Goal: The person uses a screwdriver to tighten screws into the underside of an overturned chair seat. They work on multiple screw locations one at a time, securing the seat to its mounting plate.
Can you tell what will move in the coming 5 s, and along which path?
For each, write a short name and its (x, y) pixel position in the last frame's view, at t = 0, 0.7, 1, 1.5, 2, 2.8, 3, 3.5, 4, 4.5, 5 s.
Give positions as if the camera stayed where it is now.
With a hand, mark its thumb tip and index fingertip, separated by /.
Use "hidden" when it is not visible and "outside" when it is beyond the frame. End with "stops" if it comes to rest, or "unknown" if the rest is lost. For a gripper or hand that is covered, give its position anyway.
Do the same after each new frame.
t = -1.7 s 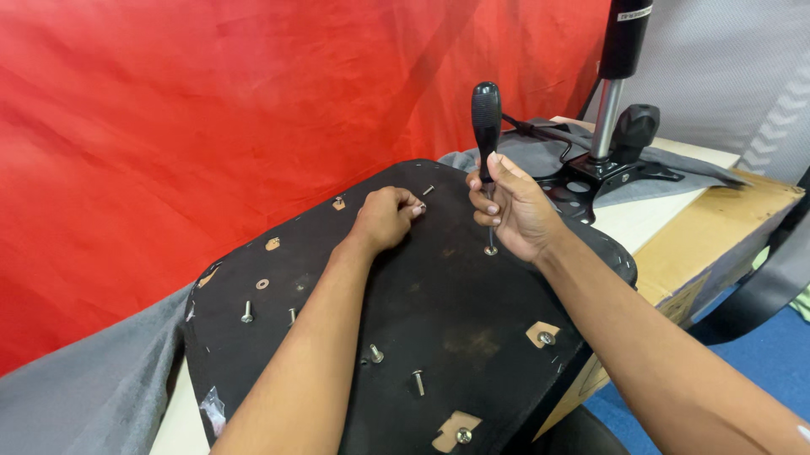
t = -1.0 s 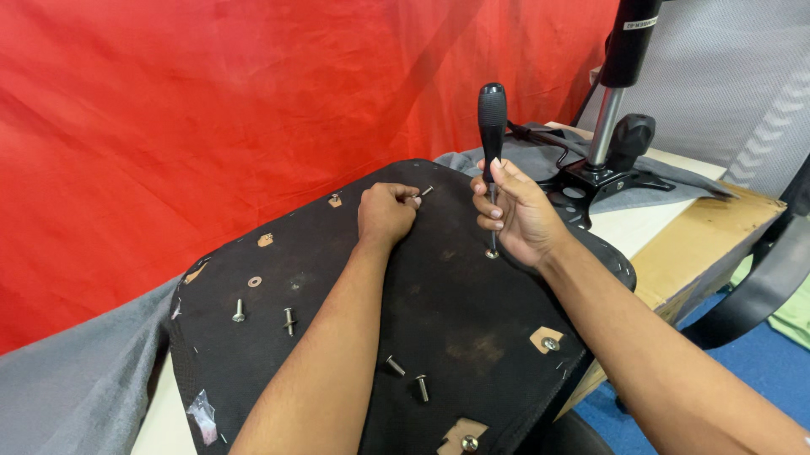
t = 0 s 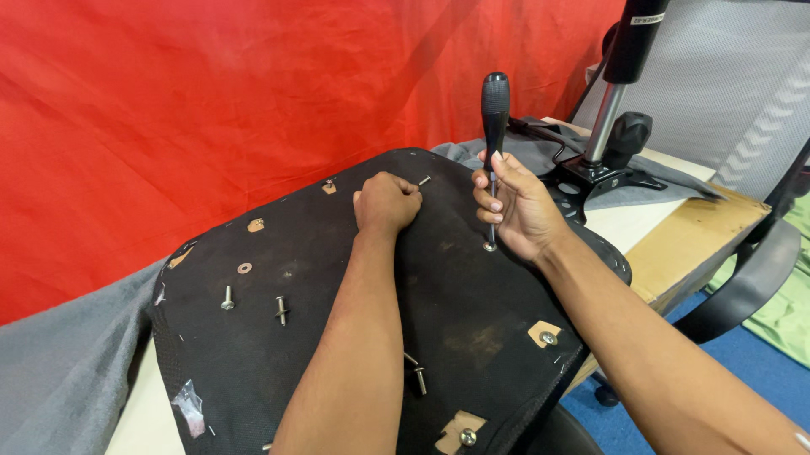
black-handled screwdriver: (494, 152) (498, 150) (512, 161) (516, 172) (464, 129) (455, 129) (453, 124) (438, 123) (446, 129) (437, 126) (426, 124)
right hand: (498, 154)/(486, 159) (504, 150)/(489, 159) (509, 154)/(502, 164) (519, 159)/(500, 170) (451, 121)/(450, 134) (445, 127)/(442, 143) (441, 128)/(439, 139) (435, 127)/(422, 117) (444, 132)/(429, 126) (435, 136)/(424, 120) (415, 155)/(409, 165)

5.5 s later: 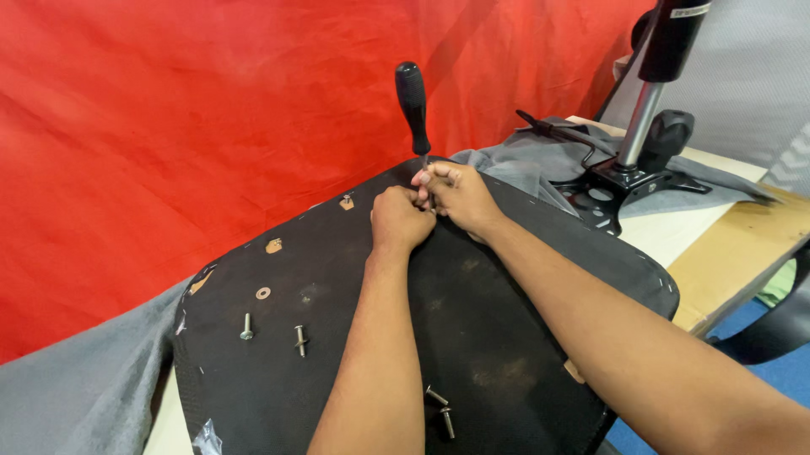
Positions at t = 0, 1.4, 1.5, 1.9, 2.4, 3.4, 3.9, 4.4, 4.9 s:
black-handled screwdriver: (420, 139) (424, 136) (420, 137) (426, 134) (438, 132) (430, 136) (436, 135) (430, 137) (445, 138)

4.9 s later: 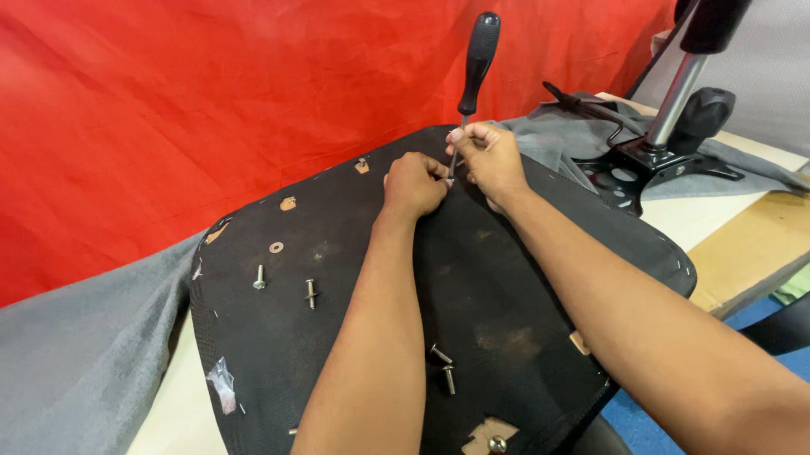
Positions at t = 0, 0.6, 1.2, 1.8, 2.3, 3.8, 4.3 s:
black-handled screwdriver: (470, 100) (451, 101) (458, 99) (471, 96) (474, 97) (467, 97) (467, 97)
left hand: (449, 184)/(448, 175) (445, 182)/(449, 167) (440, 179)/(452, 164) (446, 168)/(454, 155) (445, 170)/(452, 150) (455, 167)/(450, 161) (442, 164)/(450, 152)

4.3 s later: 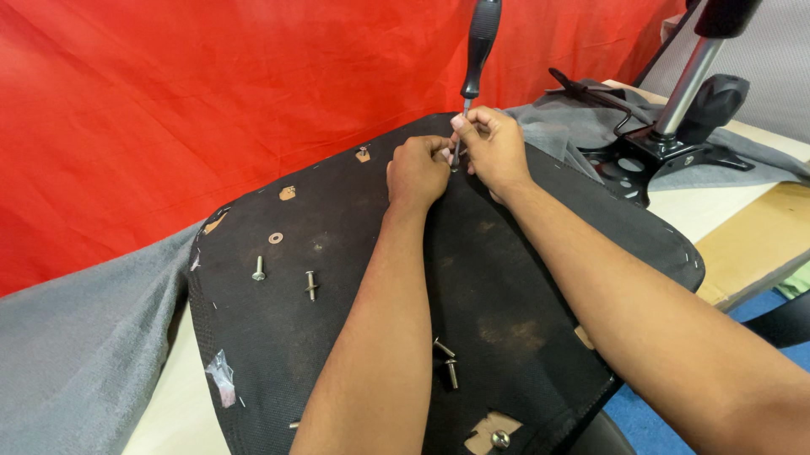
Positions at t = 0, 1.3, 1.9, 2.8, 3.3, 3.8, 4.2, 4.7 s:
black-handled screwdriver: (471, 83) (470, 83) (461, 80) (465, 82) (475, 85) (470, 83) (456, 80) (445, 83)
left hand: (445, 153)/(453, 141) (445, 154)/(454, 146) (445, 158)/(452, 149) (459, 160)/(454, 152) (458, 161)/(455, 152) (461, 165)/(453, 158) (463, 164)/(453, 159) (457, 162)/(449, 160)

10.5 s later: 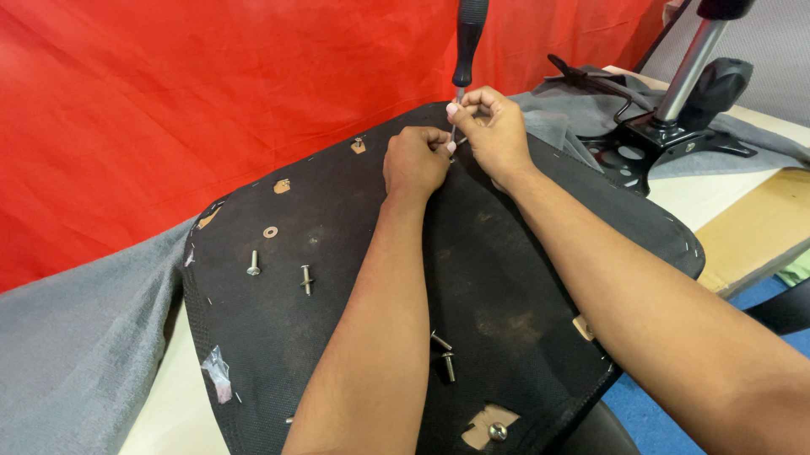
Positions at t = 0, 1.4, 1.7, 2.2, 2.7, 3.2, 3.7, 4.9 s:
black-handled screwdriver: (463, 71) (477, 68) (480, 71) (478, 71) (479, 71) stops
left hand: (452, 145)/(449, 139) (447, 155)/(453, 142) (450, 154)/(454, 141) (452, 152)/(456, 140) (452, 154)/(456, 143) (464, 158)/(457, 145) stops
right hand: (450, 109)/(455, 108) (475, 77)/(463, 72) (481, 77)/(468, 72) (480, 78)/(468, 71) (476, 77)/(469, 77) (477, 79)/(483, 82) (485, 72)/(476, 81) (489, 75)/(473, 69)

